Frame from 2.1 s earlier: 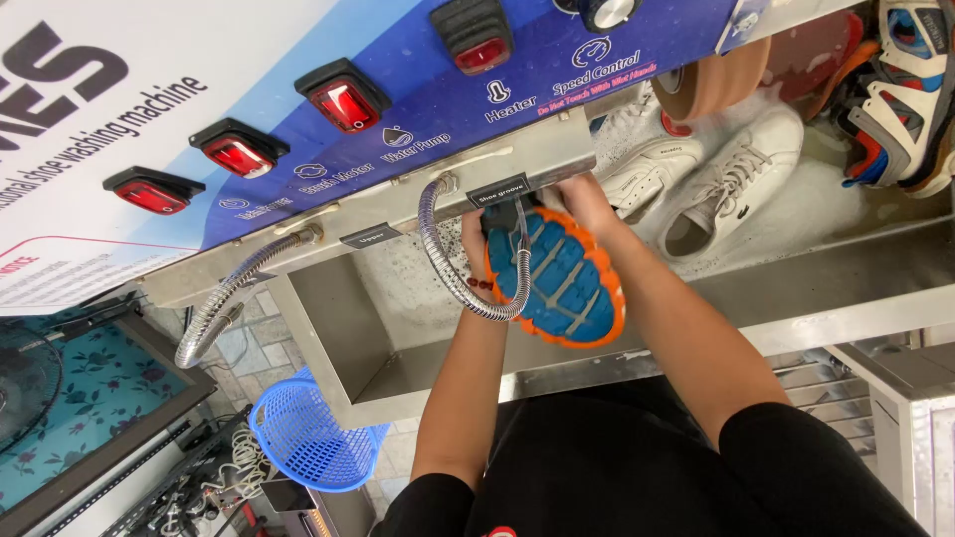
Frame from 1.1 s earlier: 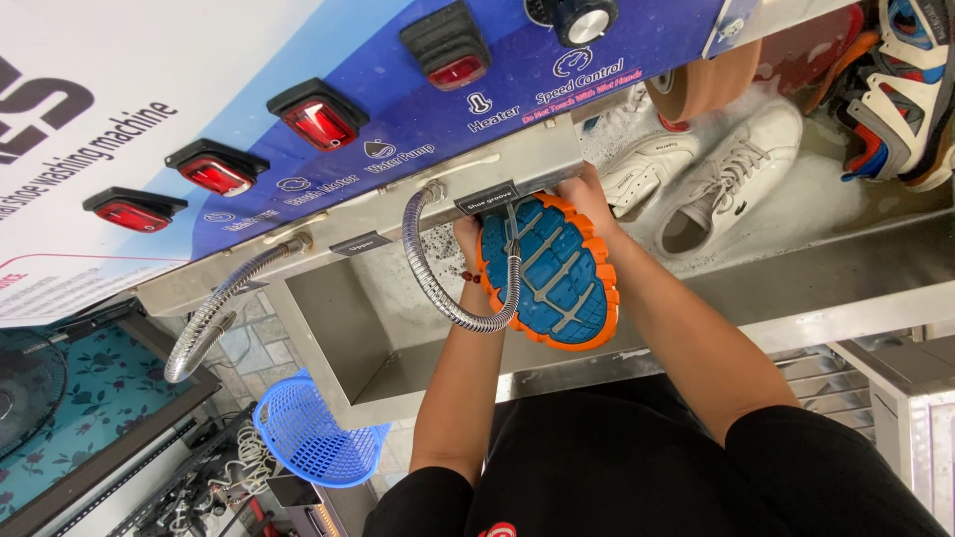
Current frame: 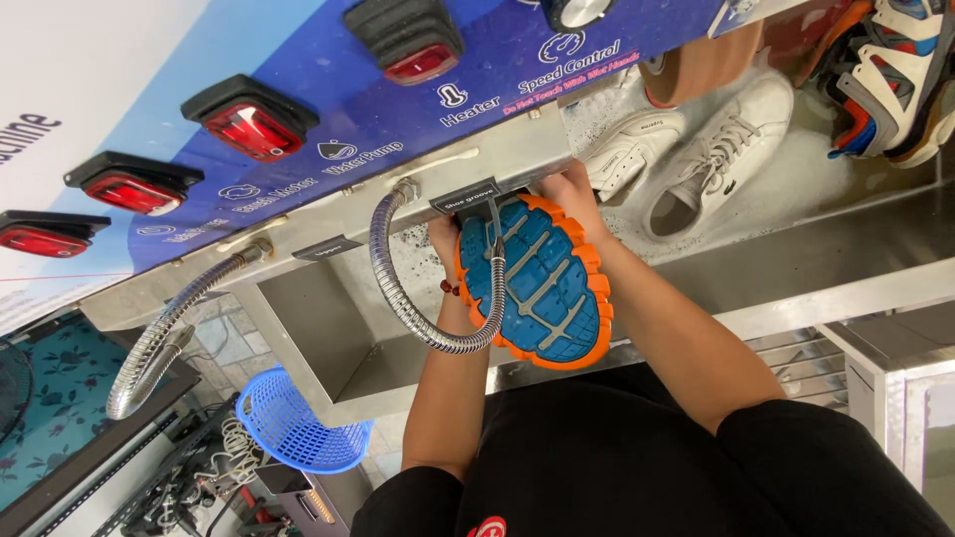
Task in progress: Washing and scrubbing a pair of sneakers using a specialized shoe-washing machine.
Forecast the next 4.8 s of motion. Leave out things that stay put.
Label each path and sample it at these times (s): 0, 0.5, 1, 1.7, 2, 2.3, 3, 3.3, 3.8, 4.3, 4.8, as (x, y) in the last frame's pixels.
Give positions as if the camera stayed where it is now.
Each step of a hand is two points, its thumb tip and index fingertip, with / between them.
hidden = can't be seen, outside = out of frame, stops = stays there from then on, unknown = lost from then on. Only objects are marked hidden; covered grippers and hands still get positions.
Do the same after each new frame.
sneaker with blue and orange sole: (516, 251) (539, 258) (526, 248) (509, 238) (499, 228) (492, 228) (491, 234) (484, 236) (498, 269) (517, 296) (523, 280)
left hand: (449, 199)/(464, 197) (468, 218)/(465, 193) (471, 211)/(466, 201) (415, 189)/(441, 179) (410, 187)/(441, 172) (409, 188)/(441, 175) (412, 202)/(446, 191) (414, 203)/(447, 193) (453, 222)/(448, 210) (442, 248)/(453, 210) (441, 224)/(445, 198)
right hand: (538, 165)/(518, 159) (555, 191)/(530, 172) (536, 173)/(512, 174) (506, 214)/(498, 188) (505, 212)/(501, 189) (501, 211)/(499, 188) (499, 205)/(494, 179) (498, 208)/(495, 186) (524, 208)/(511, 189) (542, 249)/(521, 210) (543, 231)/(519, 200)

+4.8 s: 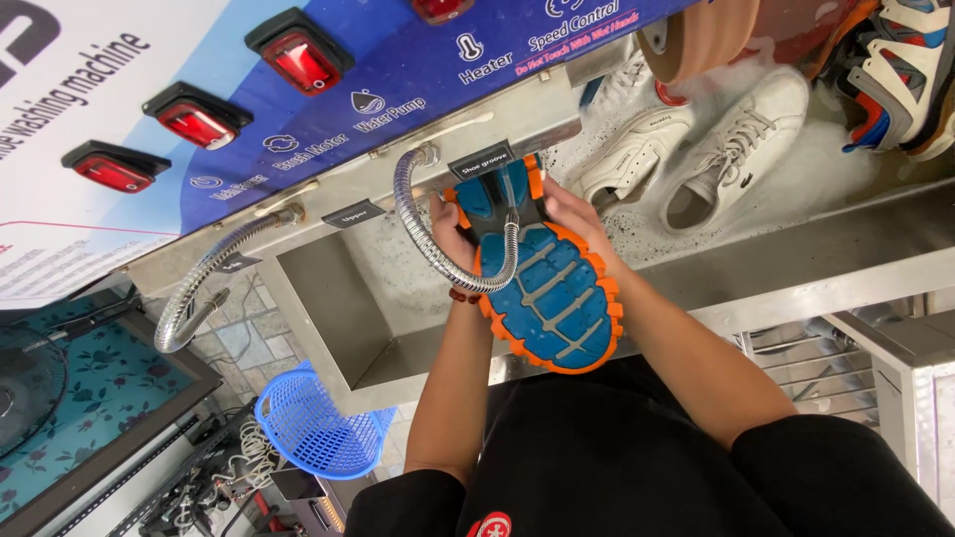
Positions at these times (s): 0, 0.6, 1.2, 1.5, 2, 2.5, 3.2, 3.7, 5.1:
sneaker with blue and orange sole: (530, 257) (522, 228) (527, 241) (556, 242) (536, 216) (519, 214) (521, 221) (527, 234) (563, 227)
left hand: (452, 204)/(457, 182) (455, 166)/(475, 167) (497, 180)/(482, 156) (487, 181)/(505, 156) (479, 197)/(499, 158) (456, 203)/(481, 172) (455, 218)/(487, 162) (458, 234)/(481, 164) (516, 200)/(483, 165)
right hand: (550, 200)/(526, 178) (534, 169)/(509, 141) (542, 183)/(524, 147) (578, 206)/(561, 170) (554, 153)/(531, 128) (542, 152)/(522, 137) (541, 163)/(525, 137) (547, 178)/(531, 141) (571, 175)/(544, 136)

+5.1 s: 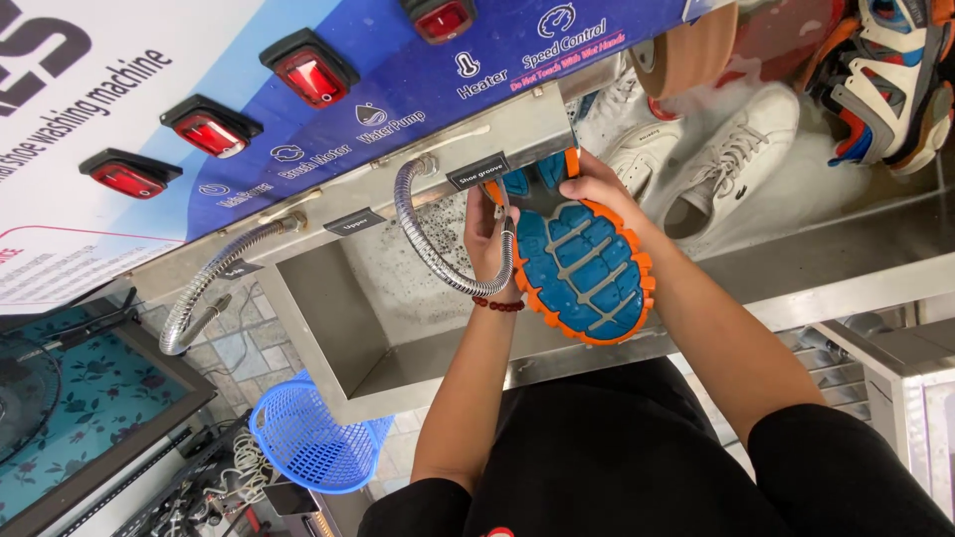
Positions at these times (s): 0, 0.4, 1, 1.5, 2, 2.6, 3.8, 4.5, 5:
sneaker with blue and orange sole: (561, 236) (546, 232) (531, 229) (511, 235) (512, 243) (585, 281) (520, 282) (530, 205) (519, 214)
left hand: (515, 209)/(483, 174) (487, 198)/(480, 176) (472, 194)/(471, 184) (465, 204)/(473, 180) (468, 207)/(475, 182) (548, 275)/(517, 225) (478, 247)/(482, 223) (456, 177)/(484, 169) (435, 170)/(461, 157)
right hand: (570, 185)/(543, 146) (545, 171)/(529, 161) (533, 167)/(516, 156) (517, 178)/(511, 155) (519, 184)/(513, 166) (602, 274)/(589, 201) (540, 394)/(564, 290) (562, 284)/(531, 185) (544, 273)/(529, 172)

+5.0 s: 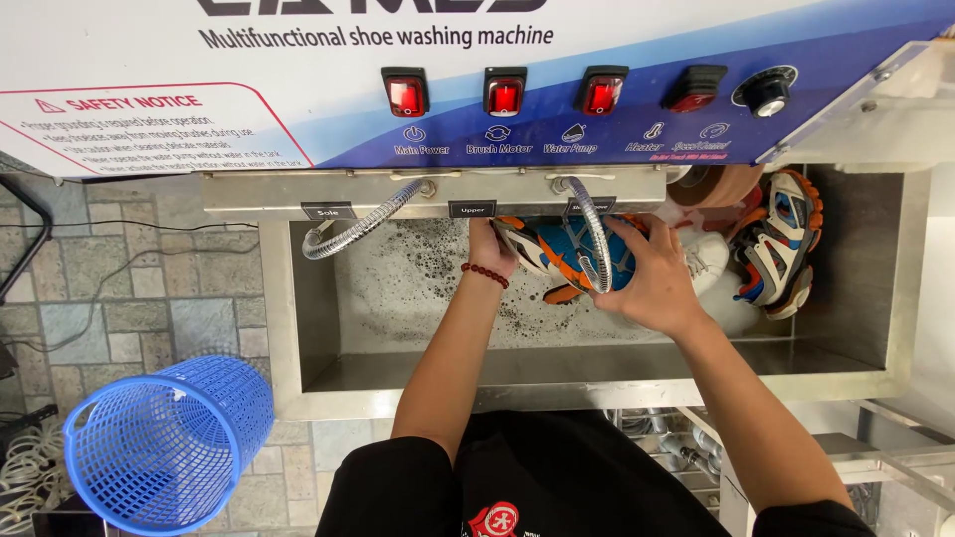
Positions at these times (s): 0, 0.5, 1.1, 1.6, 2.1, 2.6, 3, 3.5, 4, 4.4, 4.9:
sneaker with blue and orange sole: (567, 251) (568, 253) (562, 254) (562, 254) (558, 282) (541, 283) (525, 281) (520, 272) (529, 277) (523, 276) (535, 273)
left hand: (486, 196)/(507, 193) (489, 201)/(509, 204) (490, 194)/(512, 194) (489, 194)/(510, 191) (490, 230)/(508, 221) (486, 202)/(504, 205) (473, 192)/(490, 183) (471, 202)/(483, 198) (490, 219)/(479, 197) (468, 204)/(478, 201) (483, 210)/(487, 200)
right hand: (600, 299)/(611, 220) (599, 303)/(617, 225) (586, 312)/(611, 238) (585, 304)/(620, 228) (580, 352)/(602, 287) (599, 297)/(579, 256) (589, 291)/(569, 253) (589, 280)/(565, 245) (597, 289)/(573, 258) (593, 279)/(565, 255) (602, 281)/(574, 257)

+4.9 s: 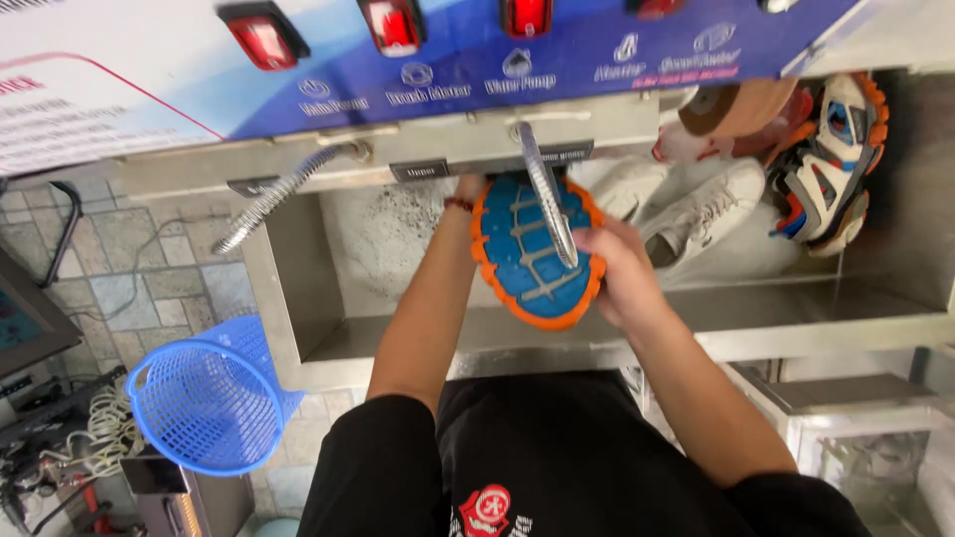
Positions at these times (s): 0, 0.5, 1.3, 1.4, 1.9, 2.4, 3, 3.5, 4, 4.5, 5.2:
sneaker with blue and orange sole: (533, 224) (535, 244) (560, 247) (550, 241) (552, 238) (564, 226) (581, 196) (568, 192) (583, 209) (598, 227) (564, 204)
left hand: (485, 155)/(490, 143) (459, 141)/(482, 132) (475, 157)/(490, 158) (475, 154)/(488, 163) (465, 150)/(485, 145) (495, 142)/(511, 149) (536, 185)/(556, 149) (527, 185)/(549, 152) (545, 206)/(555, 153) (554, 234)/(559, 176) (505, 142)/(525, 135)
right hand: (580, 234)/(553, 206) (589, 268)/(563, 234) (628, 289)/(591, 241) (623, 278)/(588, 232) (624, 277)/(589, 229) (637, 257)/(599, 210) (633, 212)/(605, 166) (619, 204)/(591, 166) (637, 233)/(599, 190) (651, 266)/(612, 214) (647, 219)/(608, 180)

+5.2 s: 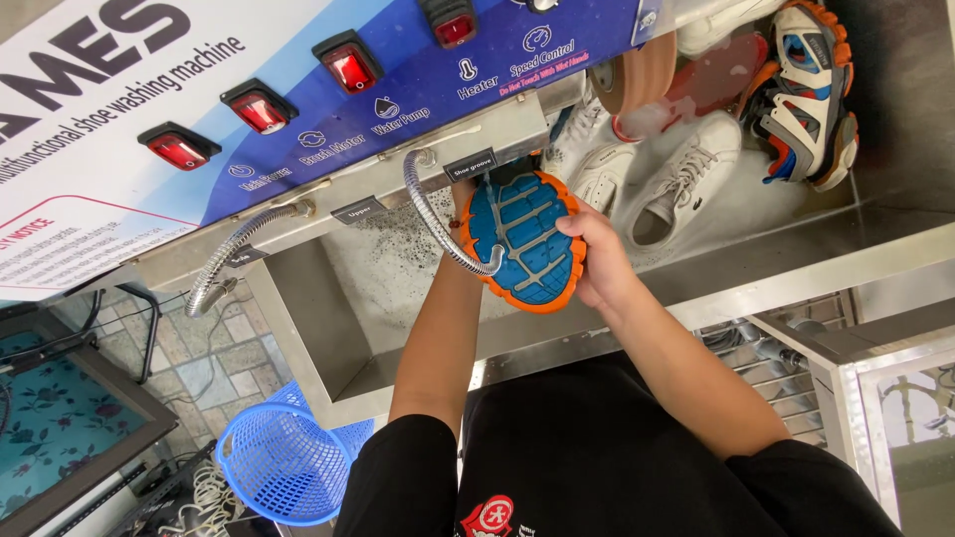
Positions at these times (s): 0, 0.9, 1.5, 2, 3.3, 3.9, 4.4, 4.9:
sneaker with blue and orange sole: (516, 219) (519, 229) (534, 249) (537, 270) (546, 281) (545, 260) (548, 253) (529, 249)
flexible metal water hose: (433, 227) (433, 227) (428, 237) (420, 245) (394, 243) (396, 245) (399, 247) (406, 254)
left hand: (461, 174)/(481, 162) (449, 163)/(471, 157) (513, 260)/(504, 259) (514, 266)/(502, 271) (494, 234)/(458, 256) (496, 240)/(489, 235) (507, 246)/(493, 236) (454, 185)/(455, 180)
right hand: (565, 221)/(535, 191) (568, 237)/(535, 211) (576, 259)/(541, 232) (579, 284)/(542, 254) (586, 293)/(543, 266) (597, 276)/(553, 239) (601, 273)/(556, 236) (602, 266)/(559, 230)

